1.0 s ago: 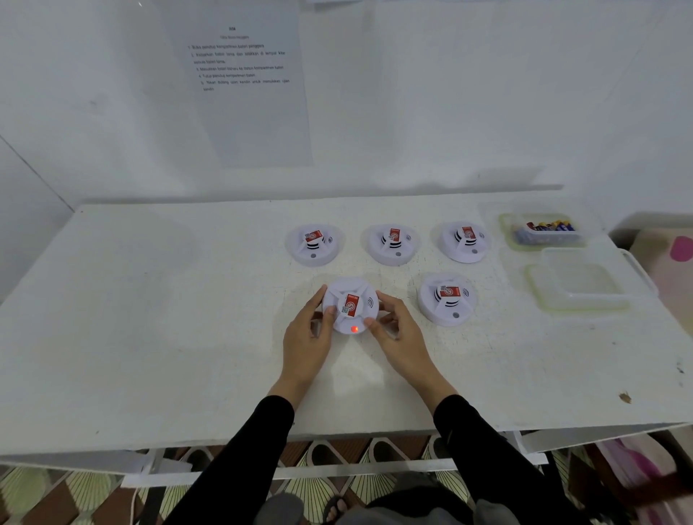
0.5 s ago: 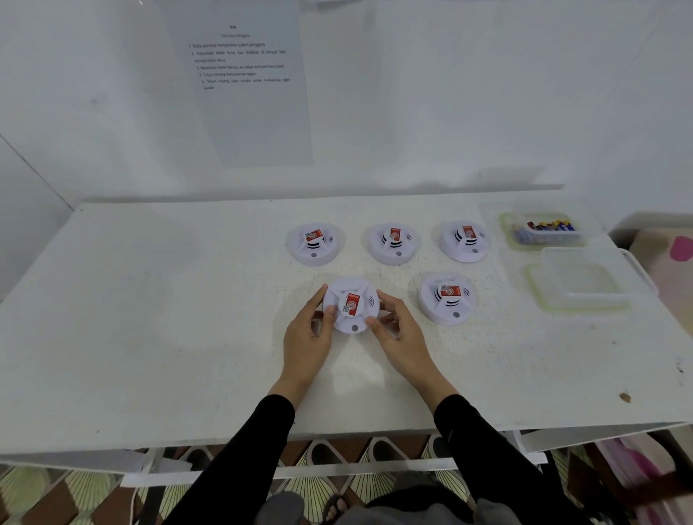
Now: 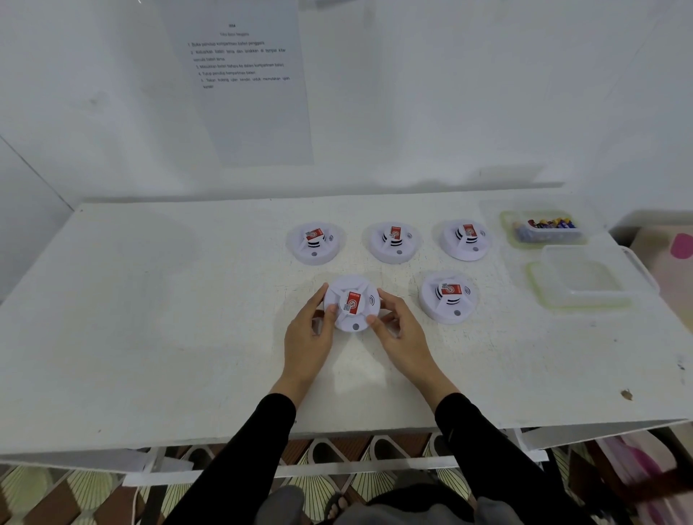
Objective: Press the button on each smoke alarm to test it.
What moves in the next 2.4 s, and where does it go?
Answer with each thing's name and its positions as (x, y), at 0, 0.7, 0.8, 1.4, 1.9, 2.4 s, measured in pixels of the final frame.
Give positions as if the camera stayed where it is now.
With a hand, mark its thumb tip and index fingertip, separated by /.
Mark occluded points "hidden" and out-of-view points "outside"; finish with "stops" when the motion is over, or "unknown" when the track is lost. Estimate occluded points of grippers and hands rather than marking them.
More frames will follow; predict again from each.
left hand: (332, 304)/(325, 284) (332, 303)/(325, 283) (332, 304)/(325, 283) (333, 302)/(327, 284) (331, 300)/(326, 286) (319, 305)/(321, 303)
right hand: (369, 316)/(376, 291) (369, 315)/(376, 291) (369, 316)/(376, 291) (368, 313)/(375, 289) (369, 305)/(372, 286) (386, 316)/(382, 298)

